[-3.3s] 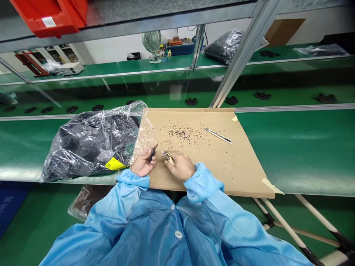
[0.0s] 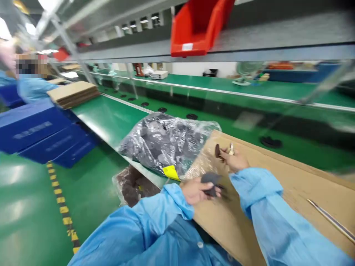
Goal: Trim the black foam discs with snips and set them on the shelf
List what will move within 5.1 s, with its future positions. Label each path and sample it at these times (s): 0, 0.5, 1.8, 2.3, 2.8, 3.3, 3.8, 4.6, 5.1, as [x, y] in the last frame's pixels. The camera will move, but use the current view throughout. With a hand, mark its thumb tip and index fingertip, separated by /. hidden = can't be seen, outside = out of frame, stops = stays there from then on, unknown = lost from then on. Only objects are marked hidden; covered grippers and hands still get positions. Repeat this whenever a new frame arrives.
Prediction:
metal snips: [231, 149] [260, 217] [264, 219] [254, 224] [292, 220] [302, 223] [297, 221] [258, 212] [237, 212]
black curved plastic piece: [211, 183] [218, 192] [223, 195] [220, 197] [219, 163] [222, 129] [218, 128] stops
black curved plastic piece: [271, 142] [271, 142] [271, 142] [271, 142] [271, 142] [271, 142] [292, 140] [231, 199] [231, 201]
black foam disc: [217, 151] [230, 204] [223, 195] [220, 197] [219, 163] [222, 129] [218, 128] stops
left hand: [213, 183]/[215, 183] [237, 210]/[230, 198] [233, 203]/[233, 197] [224, 199]/[228, 199] [232, 169]/[230, 157] [247, 137]/[244, 130] [268, 140]/[261, 128] [221, 190]/[223, 185] [221, 194]/[222, 187]
right hand: [217, 151]/[215, 153] [243, 206]/[243, 206] [246, 211]/[244, 205] [242, 215]/[236, 208] [274, 208]/[273, 205] [287, 209]/[282, 210] [284, 208]/[280, 209] [248, 210]/[256, 195] [233, 212]/[234, 198]

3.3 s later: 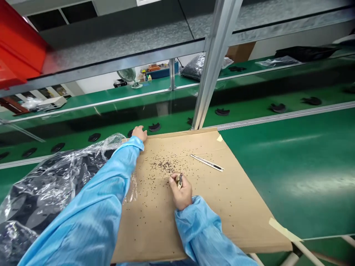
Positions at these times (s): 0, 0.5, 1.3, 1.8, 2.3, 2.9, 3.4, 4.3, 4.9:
metal snips: [180, 181] [179, 181] [157, 198] [148, 211] [148, 211] [160, 197] [152, 201] [138, 215] [138, 212]
black curved plastic piece: [154, 127] [156, 125] [116, 219] [114, 223] [115, 226] [122, 212] [120, 210] [111, 226] [115, 222]
left hand: [146, 131]/[143, 127] [157, 127]/[150, 121] [129, 203]/[130, 195] [128, 209]/[129, 199] [128, 210]/[128, 199] [131, 199]/[131, 189] [126, 198]/[128, 190] [124, 204]/[129, 196] [128, 199]/[132, 193]
right hand: [170, 178]/[171, 180] [170, 178]/[170, 180] [152, 202]/[151, 185] [145, 214]/[142, 199] [147, 213]/[143, 200] [154, 201]/[153, 190] [150, 208]/[147, 193] [140, 221]/[139, 218] [146, 218]/[145, 216]

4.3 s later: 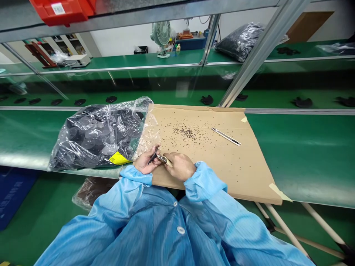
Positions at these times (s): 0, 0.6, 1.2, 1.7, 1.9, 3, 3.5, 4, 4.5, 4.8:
metal snips: [165, 160] [165, 158] [162, 124] [134, 127] [134, 129] [181, 149] [185, 150] [183, 151] [176, 159] [182, 153]
black curved plastic piece: [154, 154] [157, 153] [158, 151] [162, 152] [162, 153] [164, 150] [166, 152] [165, 151] [164, 156] [168, 151]
black foam disc: hidden hidden hidden hidden hidden [170, 150] [170, 151] [165, 151] [164, 156] [168, 151]
left hand: [157, 149]/[159, 145] [160, 146]/[162, 144] [151, 146]/[153, 144] [151, 146]/[153, 145] [152, 146]/[153, 146] [171, 150]/[169, 145] [173, 152]/[172, 146] [169, 150]/[168, 148] [167, 153]/[167, 151] [172, 147]/[170, 146]
right hand: [167, 163]/[165, 162] [171, 163]/[169, 161] [158, 131]/[158, 128] [132, 136]/[135, 128] [134, 137]/[135, 130] [172, 152]/[175, 149] [173, 152]/[177, 149] [173, 153]/[173, 150] [171, 158]/[168, 156] [178, 151]/[176, 149]

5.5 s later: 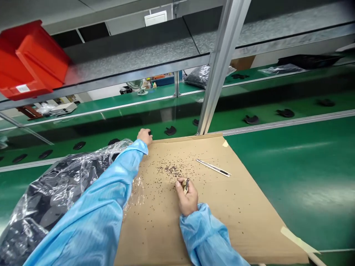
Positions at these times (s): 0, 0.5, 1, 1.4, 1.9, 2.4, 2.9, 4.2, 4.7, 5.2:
metal snips: [186, 185] [185, 187] [183, 184] [153, 210] [151, 211] [154, 208] [155, 205] [145, 214] [145, 219] [147, 219]
black curved plastic piece: [149, 134] [137, 135] stops
black curved plastic piece: [170, 131] [173, 129] [144, 171] [120, 218] [122, 221] [124, 218] [126, 215] [125, 221] [123, 227] [127, 227]
black foam disc: [149, 134] [137, 135] stops
left hand: [152, 135]/[150, 130] [174, 133]/[167, 125] [145, 158]/[145, 156] [133, 205]/[133, 191] [136, 210]/[135, 193] [136, 207]/[135, 191] [139, 203]/[134, 187] [133, 199]/[137, 194] [134, 204]/[138, 199] [138, 203]/[141, 199]
right hand: [177, 182]/[178, 183] [178, 183]/[178, 184] [175, 183]/[179, 172] [151, 212]/[149, 196] [150, 216]/[147, 200] [155, 210]/[149, 200] [155, 210]/[149, 200] [148, 221]/[144, 209] [150, 225]/[147, 219] [157, 224]/[152, 221]

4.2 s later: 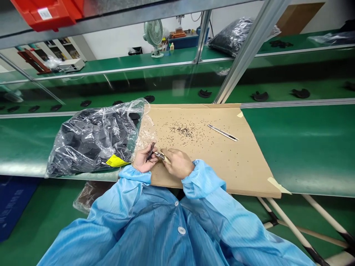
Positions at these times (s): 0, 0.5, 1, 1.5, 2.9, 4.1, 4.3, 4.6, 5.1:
metal snips: [162, 156] [161, 159] [163, 159] [179, 145] [166, 139] [177, 150] [179, 149] [179, 149] [174, 155]
black curved plastic piece: [150, 152] [151, 154] [154, 155] [157, 147] [155, 147] [162, 153] stops
black foam disc: hidden hidden hidden hidden [162, 140] [167, 153] [167, 154] [167, 153] [162, 153]
left hand: [152, 145]/[155, 142] [154, 147]/[157, 144] [157, 148]/[159, 146] [152, 144]/[151, 142] [149, 142]/[156, 143] [167, 154]/[166, 148] [167, 154]/[166, 148] [167, 153]/[165, 147] [163, 152]/[163, 151]
right hand: [164, 160]/[161, 153] [165, 162]/[163, 160] [171, 163]/[166, 162] [169, 139]/[169, 141] [167, 142]/[163, 140] [168, 154]/[171, 150] [166, 155]/[171, 149] [165, 152]/[172, 149] [167, 155]/[165, 153]

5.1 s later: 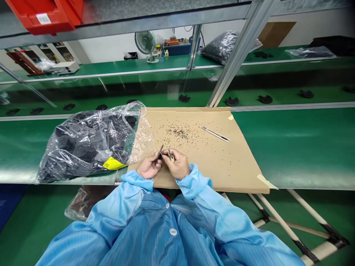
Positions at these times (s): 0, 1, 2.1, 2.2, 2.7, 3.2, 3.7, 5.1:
metal snips: [171, 156] [197, 137] [191, 141] [188, 143] [166, 153] [165, 154] [164, 153] [162, 159]
black curved plastic piece: [159, 154] [158, 106] [149, 105] stops
black curved plastic piece: [184, 98] [184, 98] [170, 114] [168, 116] [149, 149] [150, 150] [150, 149] [153, 154]
black foam disc: [159, 154] [158, 106] [149, 105] stops
left hand: [160, 154]/[161, 153] [162, 104]/[160, 97] unknown
right hand: [164, 156]/[163, 154] [190, 135]/[188, 138] [185, 138]/[188, 132] [183, 140]/[185, 130] [165, 157]/[163, 147] [165, 157]/[163, 147] [167, 156]/[163, 148] [166, 163]/[162, 160]

